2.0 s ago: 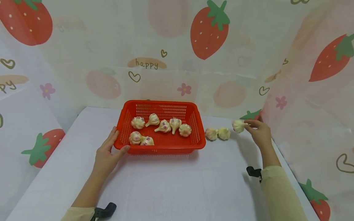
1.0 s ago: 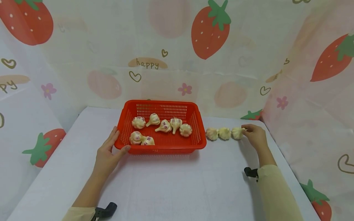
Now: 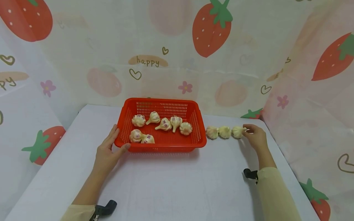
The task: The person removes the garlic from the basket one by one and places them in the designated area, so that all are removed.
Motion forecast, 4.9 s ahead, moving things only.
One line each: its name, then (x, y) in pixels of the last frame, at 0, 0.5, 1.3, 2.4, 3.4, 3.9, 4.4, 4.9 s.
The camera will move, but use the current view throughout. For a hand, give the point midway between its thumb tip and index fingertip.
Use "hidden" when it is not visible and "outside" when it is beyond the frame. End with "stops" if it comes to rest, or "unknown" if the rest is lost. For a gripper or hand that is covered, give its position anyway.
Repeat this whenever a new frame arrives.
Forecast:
right hand: (237, 127) (238, 124) (232, 117) (192, 115) (160, 122) (154, 125) (152, 128) (152, 132)

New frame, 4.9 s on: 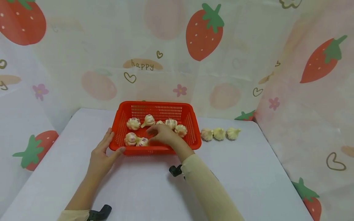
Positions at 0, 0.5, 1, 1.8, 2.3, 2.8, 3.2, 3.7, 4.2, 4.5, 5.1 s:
white garlic bulb: (142, 142) (142, 142) (142, 142) (140, 142) (137, 143) (137, 142) (137, 142) (143, 135) (153, 130) (160, 129) (180, 130)
right hand: (148, 134) (146, 139) (146, 141) (145, 141) (144, 142) (145, 143) (146, 139) (150, 130) (160, 126) (168, 126) (187, 128)

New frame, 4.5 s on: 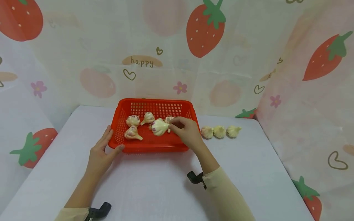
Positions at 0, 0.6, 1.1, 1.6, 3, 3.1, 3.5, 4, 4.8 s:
white garlic bulb: (159, 127) (180, 128) (194, 129) (207, 127) (249, 123) (251, 123) (254, 125) (250, 129) (245, 131)
right hand: (168, 124) (187, 126) (200, 127) (213, 126) (252, 124) (254, 124) (256, 124) (251, 126) (246, 128)

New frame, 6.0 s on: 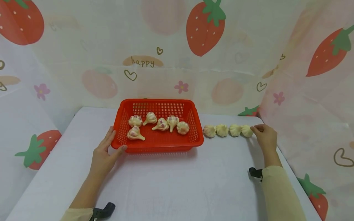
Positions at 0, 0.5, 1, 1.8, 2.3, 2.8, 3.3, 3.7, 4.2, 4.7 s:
right hand: (246, 126) (245, 126) (245, 126) (246, 122) (235, 118) (218, 116) (199, 116) (186, 115) (172, 116) (161, 117)

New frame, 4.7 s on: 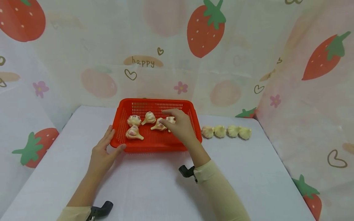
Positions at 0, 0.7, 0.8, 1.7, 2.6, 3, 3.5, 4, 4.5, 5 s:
white garlic bulb: (133, 133) (133, 133) (133, 133) (133, 133) (133, 133) (133, 133) (132, 131) (131, 133) (133, 129) (144, 128)
right hand: (160, 116) (141, 117) (140, 117) (140, 130) (141, 136) (141, 137) (142, 135) (140, 127) (141, 122) (151, 122)

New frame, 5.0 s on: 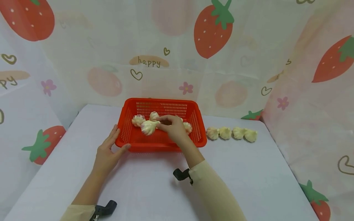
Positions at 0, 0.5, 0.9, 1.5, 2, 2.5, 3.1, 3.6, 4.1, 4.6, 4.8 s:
white garlic bulb: (148, 128) (161, 128) (173, 132) (185, 133) (194, 134) (203, 131) (217, 126) (239, 122) (252, 123) (267, 124) (269, 124)
right hand: (156, 122) (168, 123) (180, 127) (191, 129) (200, 129) (208, 127) (223, 124) (243, 122) (255, 122) (269, 122) (271, 121)

